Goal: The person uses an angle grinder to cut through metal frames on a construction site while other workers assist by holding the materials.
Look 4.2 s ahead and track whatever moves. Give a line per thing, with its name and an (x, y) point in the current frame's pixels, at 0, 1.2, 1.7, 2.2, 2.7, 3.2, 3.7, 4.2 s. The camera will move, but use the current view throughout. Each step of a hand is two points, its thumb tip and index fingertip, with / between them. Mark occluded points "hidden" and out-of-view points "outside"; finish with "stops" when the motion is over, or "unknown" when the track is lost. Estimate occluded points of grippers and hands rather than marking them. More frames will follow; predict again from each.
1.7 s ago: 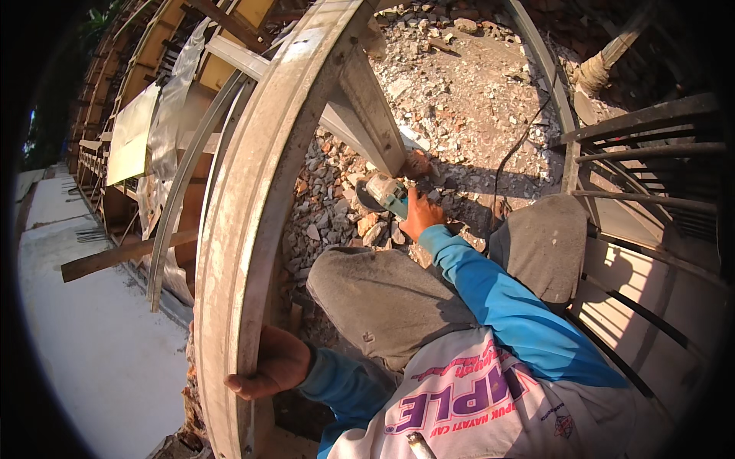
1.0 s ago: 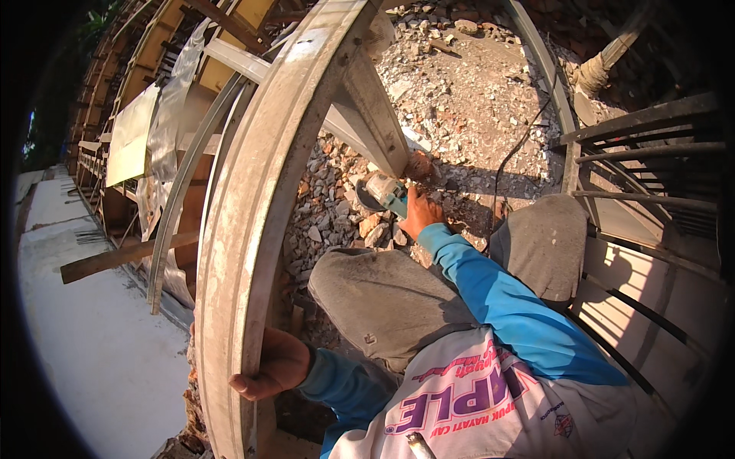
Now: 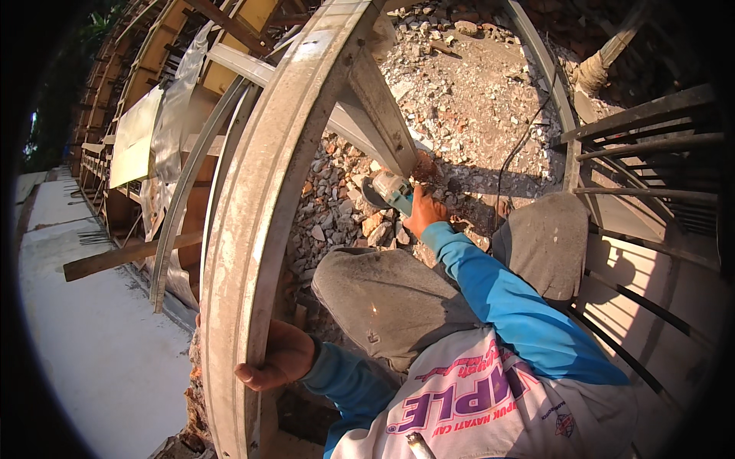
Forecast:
teal angle grinder: (399, 195) (410, 204) stops
long metal beam with short crosspiece: (271, 158) (265, 175) (269, 152) (265, 158) (264, 154) (261, 155) stops
left hand: (235, 372)/(200, 325) (234, 373)/(204, 327) (228, 374)/(201, 327) (228, 374)/(197, 334) (223, 373)/(195, 328) (223, 373)/(195, 330) (218, 370)/(195, 328) (216, 368)/(192, 327)
right hand: (410, 218)/(419, 190) (423, 226)/(430, 194) (417, 226)/(427, 197) stops

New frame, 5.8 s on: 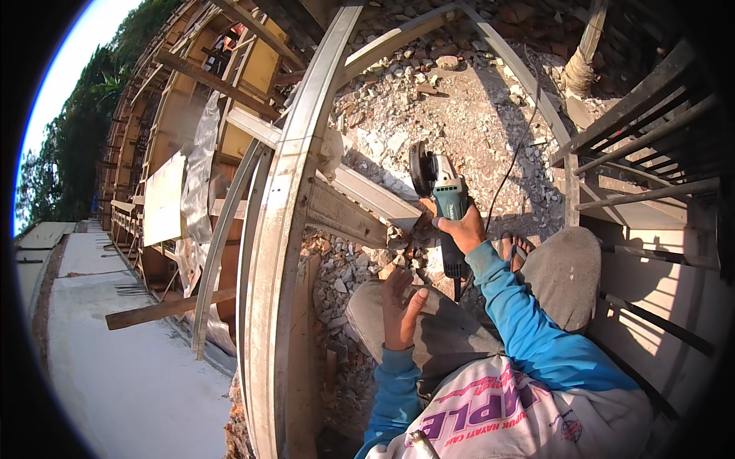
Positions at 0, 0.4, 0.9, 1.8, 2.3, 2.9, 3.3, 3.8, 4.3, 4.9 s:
teal angle grinder: (449, 200) (444, 197) (458, 195) (479, 163) hidden hidden hidden hidden hidden hidden
left hand: (416, 295)/(392, 274) (470, 264)/(453, 221) (482, 260)/(450, 227) (475, 246)/(445, 197) (600, 314)/(500, 207) outside outside (436, 450)/(415, 442) (425, 413)/(402, 403) outside/(462, 458)
right hand: (436, 223)/(448, 208) (435, 215)/(466, 189) (442, 210)/(472, 196) (470, 187)/(458, 188) unknown

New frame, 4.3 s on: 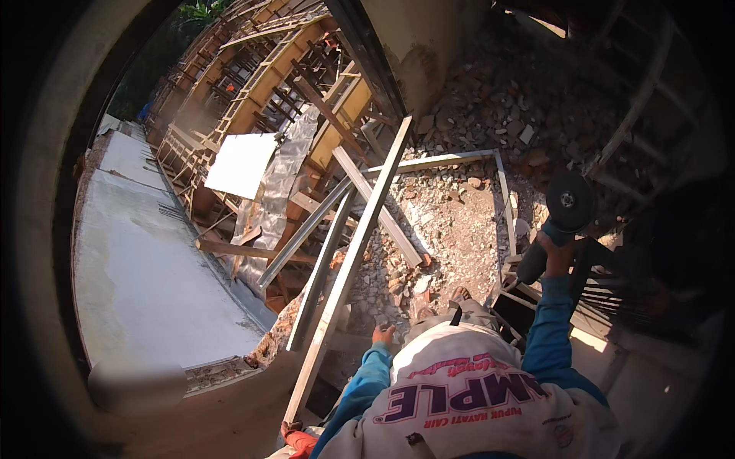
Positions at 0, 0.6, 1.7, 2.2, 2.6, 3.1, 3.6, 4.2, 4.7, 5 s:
teal angle grinder: (557, 229) (508, 231) (548, 182) (550, 183) (548, 181) stops
left hand: (395, 326)/(387, 326) (401, 372)/(397, 370) (413, 302)/(407, 302) (418, 305)/(410, 306) (418, 306)/(411, 305) (419, 310)/(412, 310) stops
right hand: (540, 235)/(556, 220) (497, 242)/(507, 230) (535, 192)/(542, 182) stops

